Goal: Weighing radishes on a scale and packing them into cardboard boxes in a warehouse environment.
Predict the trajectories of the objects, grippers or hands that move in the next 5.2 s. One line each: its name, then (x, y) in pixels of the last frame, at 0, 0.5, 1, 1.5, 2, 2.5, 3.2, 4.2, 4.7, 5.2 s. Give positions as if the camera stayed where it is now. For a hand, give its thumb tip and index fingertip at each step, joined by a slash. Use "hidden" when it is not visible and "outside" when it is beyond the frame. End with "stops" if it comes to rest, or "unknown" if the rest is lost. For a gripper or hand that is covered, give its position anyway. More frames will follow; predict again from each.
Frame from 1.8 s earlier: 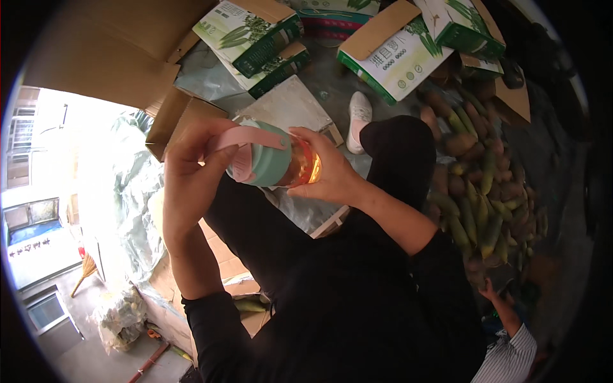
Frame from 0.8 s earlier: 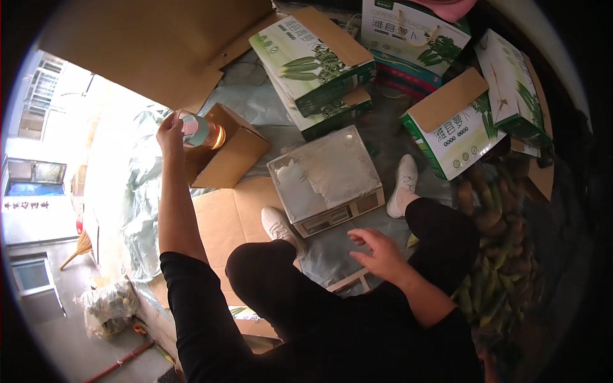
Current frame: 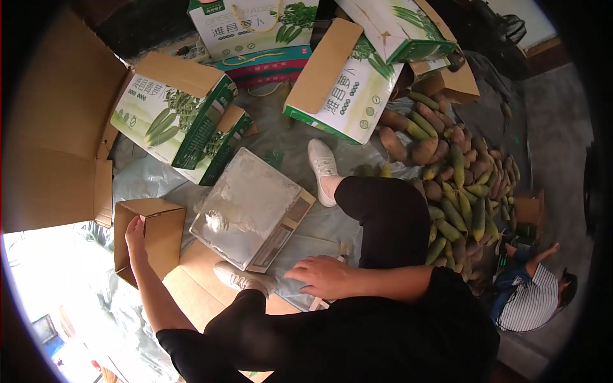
green and white cardboard radish box: (397, 27) (397, 27) (397, 27) (397, 27) (397, 27) (397, 19) (395, 15) (479, 20) (287, 125) (207, 212)
left hand: (141, 220)/(140, 216) (158, 242)/(155, 228) (255, 292)/(248, 274) (247, 280)/(238, 266) (238, 281)/(231, 268) (237, 277)/(231, 266) (241, 277)/(234, 266) (242, 275)/(233, 261) (218, 283)/(164, 281) (227, 296)/(224, 287)
right hand: (303, 292)/(288, 276) (307, 294)/(293, 280) (341, 319)/(324, 307) (389, 162)/(386, 153) (410, 101)/(408, 94) (440, 57)/(437, 57) (450, 44)/(443, 45) (552, 61)/(551, 48) (477, 96)/(479, 49) (314, 159)/(301, 138)

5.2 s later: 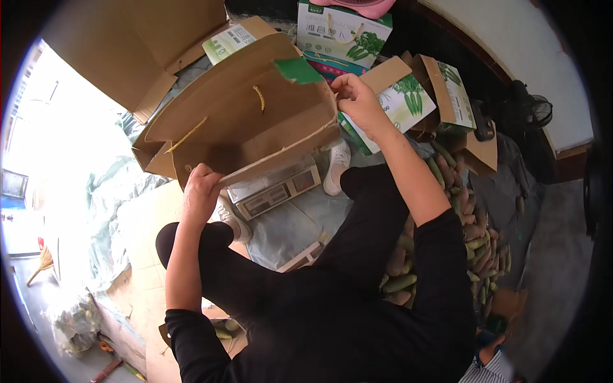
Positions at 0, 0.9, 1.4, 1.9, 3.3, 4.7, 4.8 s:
green and white cardboard radish box: (247, 120) (252, 137) (255, 137) (248, 138) (248, 138) (253, 135) (261, 132)
dark brown radish: hidden hidden (396, 264) (394, 258) (352, 130) hidden hidden
left hand: (219, 186)/(222, 177) (230, 162)/(222, 150) (239, 187)/(234, 178) (232, 188)/(224, 180) (238, 188)/(238, 184) (243, 184)/(237, 176) (246, 183)/(240, 175)
right hand: (336, 104)/(333, 89) (381, 201)/(378, 195) (363, 264)/(363, 263) (384, 266)/(403, 262) (382, 151)/(373, 122) (402, 216)/(404, 209) (404, 228)/(406, 222)

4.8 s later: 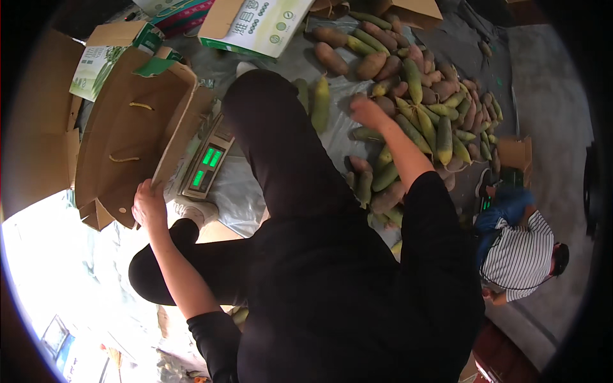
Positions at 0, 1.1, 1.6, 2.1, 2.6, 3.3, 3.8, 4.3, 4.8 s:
green and white cardboard radish box: (136, 134) (132, 145) (132, 143) (135, 143) (132, 147) (133, 146) (130, 147) (132, 145) (131, 149)
long green radish: hidden (350, 152) (266, 23) (171, 121) (166, 129) stops
plump green radish: hidden hidden hidden hidden hidden hidden (382, 179) (364, 126) (190, 64)
right hand: (352, 115)/(350, 108) (344, 160)/(342, 147) (270, 28)/outside (146, 107)/(145, 87) (312, 99)/(313, 97) (365, 183)/(360, 174) (374, 180)/(367, 175) (357, 115)/(357, 96) (142, 108)/(114, 69)

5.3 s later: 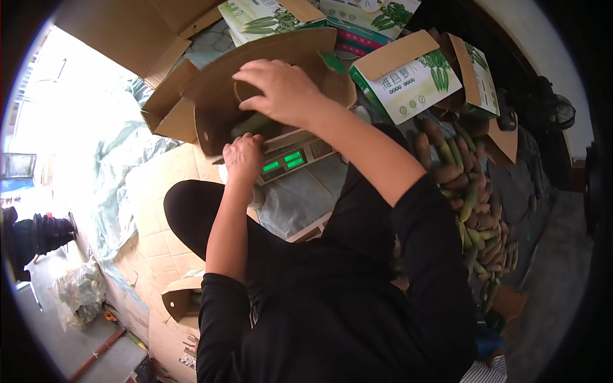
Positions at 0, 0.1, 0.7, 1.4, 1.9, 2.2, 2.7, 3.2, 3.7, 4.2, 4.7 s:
large pinkish brown radish: (373, 233) (373, 233) (373, 233) (373, 233) (368, 229) (376, 232) (391, 242) (424, 135) (273, 96) (285, 115) (285, 115)
left hand: (261, 147)/(257, 145) (259, 147)/(255, 145) (254, 147)/(248, 139) (252, 149)/(243, 140) (251, 148)/(245, 142) (254, 152)/(249, 147) (259, 151)/(257, 146) (259, 151)/(255, 145) (261, 149)/(257, 145) (262, 149)/(256, 146) (255, 150)/(251, 145)
right hand: (245, 105)/(241, 76) (281, 94)/(277, 71) (404, 199)/(406, 196) (385, 240)/(390, 237) (364, 220)/(367, 216) (369, 223)/(367, 226) (379, 227)/(382, 225) (431, 148)/(452, 133) (306, 80)/(314, 58) (400, 162)/(402, 157) (384, 233)/(384, 232)

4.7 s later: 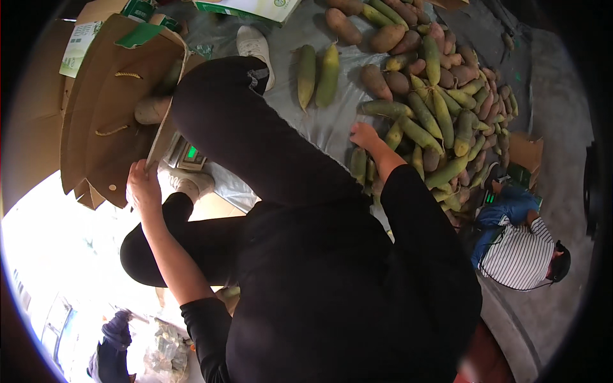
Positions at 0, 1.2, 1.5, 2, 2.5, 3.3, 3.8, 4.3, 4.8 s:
green radish with yellow tip: (358, 166) (352, 123) (318, 21) (112, 109) (147, 144) stops
reddish brown radish: (366, 144) (366, 144) (366, 144) (366, 144) (366, 144) (366, 141) (359, 145) (344, 91) (134, 86)
right hand: (352, 135)/(353, 133) (356, 124)/(363, 105) (344, 27)/outside (94, 131)/(85, 89) (330, 52)/(332, 48) (361, 135)/(369, 132) (353, 147)/(364, 141) (339, 94)/(344, 83) (116, 75)/(108, 46)

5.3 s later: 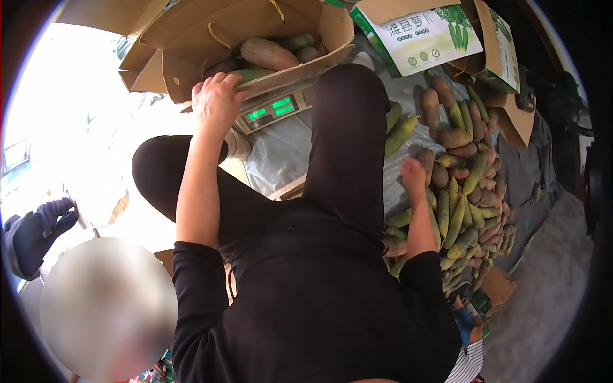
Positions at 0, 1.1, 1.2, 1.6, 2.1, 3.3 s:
green and white cardboard radish box: (249, 40) (252, 29) (256, 29) (254, 31) (251, 35) (246, 37)
thick brown radish: (396, 247) (396, 247) (396, 247) (389, 245) (386, 248) (328, 22)
left hand: (243, 93)/(238, 80) (219, 78)/(217, 75) (221, 77)/(219, 74) (219, 79)/(217, 76) (223, 80)/(222, 77) (239, 82)/(233, 80)
right hand: (402, 166)/(404, 159) (368, 209)/(371, 208) (387, 218)/(392, 212) (391, 255)/(397, 237) (384, 258)/(391, 241) (355, 36)/(376, 20)

